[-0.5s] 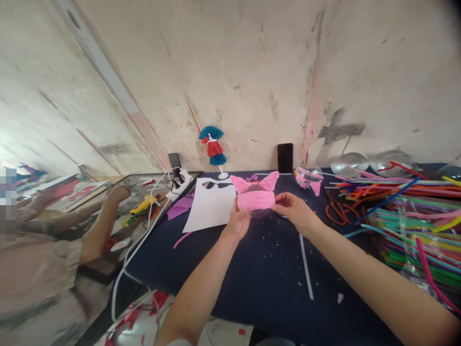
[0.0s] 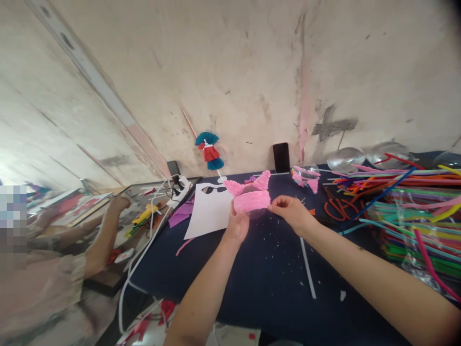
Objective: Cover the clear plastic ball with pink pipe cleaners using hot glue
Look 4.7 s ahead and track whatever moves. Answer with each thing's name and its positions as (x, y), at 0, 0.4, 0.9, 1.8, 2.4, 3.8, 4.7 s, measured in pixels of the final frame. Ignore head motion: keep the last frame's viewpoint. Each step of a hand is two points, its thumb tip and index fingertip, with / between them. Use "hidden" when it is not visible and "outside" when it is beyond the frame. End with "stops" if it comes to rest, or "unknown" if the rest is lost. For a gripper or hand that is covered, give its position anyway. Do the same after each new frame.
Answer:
clear plastic ball with pink pipe cleaners and ears: (251, 199) (252, 199) (254, 202) (259, 202) (260, 204) (259, 214) (259, 215)
left hand: (244, 210)/(242, 191) (242, 211)/(249, 193) (243, 213)/(240, 196) (245, 205)/(247, 198) (246, 203)/(246, 205) (251, 210)/(256, 211) (254, 210)/(253, 214)
right hand: (265, 207)/(274, 210) (266, 208)/(272, 205) (265, 212)/(269, 203) (270, 209)/(273, 202) (272, 208)/(275, 204) (267, 209)/(271, 214) (307, 189)/(307, 186)

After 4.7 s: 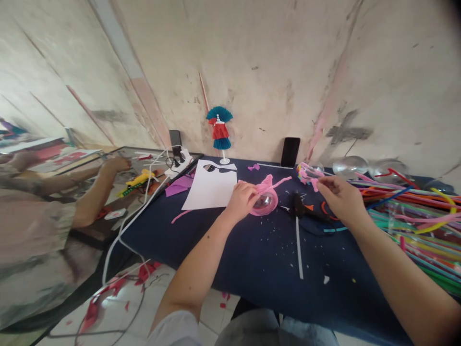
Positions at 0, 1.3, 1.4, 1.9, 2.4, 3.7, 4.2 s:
left hand: (260, 194)/(258, 198) (261, 200)/(265, 191) (261, 208)/(268, 190) (259, 204)/(267, 185) (260, 199)/(270, 190) (258, 198)/(267, 188) (260, 198)/(269, 186)
right hand: (317, 185)/(317, 182) (269, 188)/(265, 189) (270, 187)/(267, 188) (273, 186)/(271, 190) (274, 187)/(272, 189) (318, 217)/(310, 208) (304, 214)/(302, 220)

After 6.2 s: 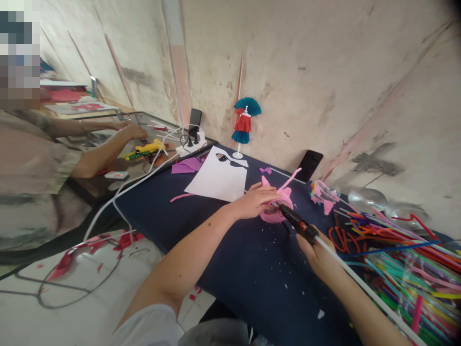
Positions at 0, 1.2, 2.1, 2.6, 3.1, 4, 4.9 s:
black hot glue gun with long glue stick: (300, 225) (304, 224) (305, 225) (301, 227) (324, 225) (308, 231) hidden
right hand: (298, 234)/(301, 239) (301, 233)/(305, 240) (303, 234)/(306, 242) (298, 235)/(299, 239) (316, 233)/(315, 232) (312, 245)/(316, 238) (286, 198)/(285, 204)

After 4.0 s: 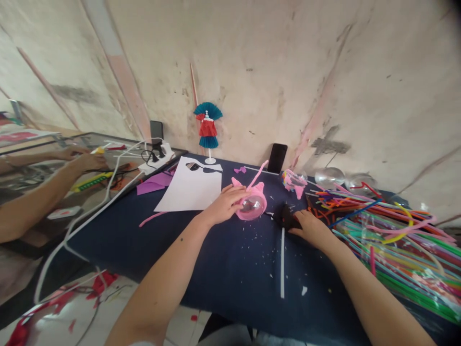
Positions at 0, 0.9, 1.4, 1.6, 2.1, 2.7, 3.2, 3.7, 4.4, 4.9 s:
left hand: (243, 204)/(253, 194) (243, 204)/(252, 192) (242, 205)/(252, 195) (242, 206)/(252, 194) (244, 202)/(254, 196) (240, 206)/(253, 196) (246, 203)/(254, 196) (242, 197)/(252, 195) (251, 200)/(251, 196) (250, 199)/(249, 197)
right hand: (291, 229)/(293, 222) (257, 193)/(258, 198) (259, 197)/(258, 202) (259, 197)/(258, 201) (260, 199)/(260, 202) stops

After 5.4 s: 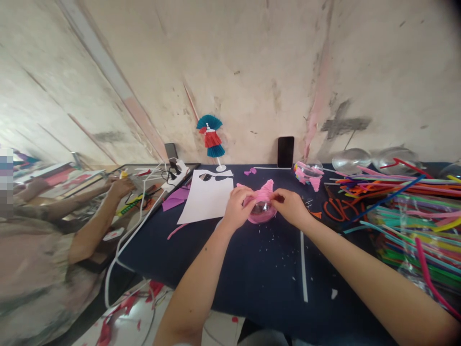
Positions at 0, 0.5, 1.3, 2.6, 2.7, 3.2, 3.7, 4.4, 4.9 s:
left hand: (256, 200)/(257, 198) (256, 197)/(257, 197) (265, 202)/(261, 200) (255, 208)/(254, 207) (256, 208)/(254, 206) (256, 204)/(256, 206) (252, 201)/(256, 204) (259, 207)/(253, 203) (255, 210)/(251, 203)
right hand: (274, 202)/(270, 202) (272, 202)/(271, 202) (273, 204)/(272, 203) (268, 210)/(268, 213) (268, 210)/(268, 214) (269, 209)/(270, 213) (270, 208)/(270, 213) (269, 210)/(269, 213) (271, 213)/(270, 215)

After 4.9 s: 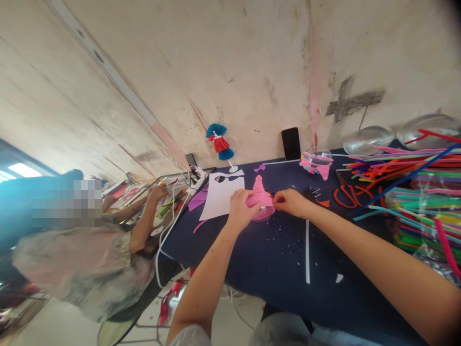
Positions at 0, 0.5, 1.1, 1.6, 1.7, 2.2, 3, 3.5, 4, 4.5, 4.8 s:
clear plastic ball with pink pipe cleaners and ears: (261, 204) (258, 205) (256, 206) (253, 205) (255, 202) (261, 197) (261, 196) (260, 194) (252, 191) stops
left hand: (260, 203)/(255, 197) (255, 204)/(252, 199) (253, 208)/(248, 202) (251, 211)/(247, 204) (253, 208)/(248, 200) (257, 205)/(254, 196) (267, 206)/(254, 192) (269, 203)/(253, 188) (253, 195)/(243, 189) (254, 198)/(243, 188) (255, 200)/(243, 190)
right hand: (276, 205)/(274, 207) (272, 208)/(274, 213) (266, 211)/(271, 210) (266, 211)/(271, 209) (268, 208)/(273, 205) (274, 203)/(277, 204) (272, 203)/(275, 204) (272, 200)/(274, 202) (266, 196)/(264, 191) (264, 194)/(271, 192) (263, 195)/(271, 194)

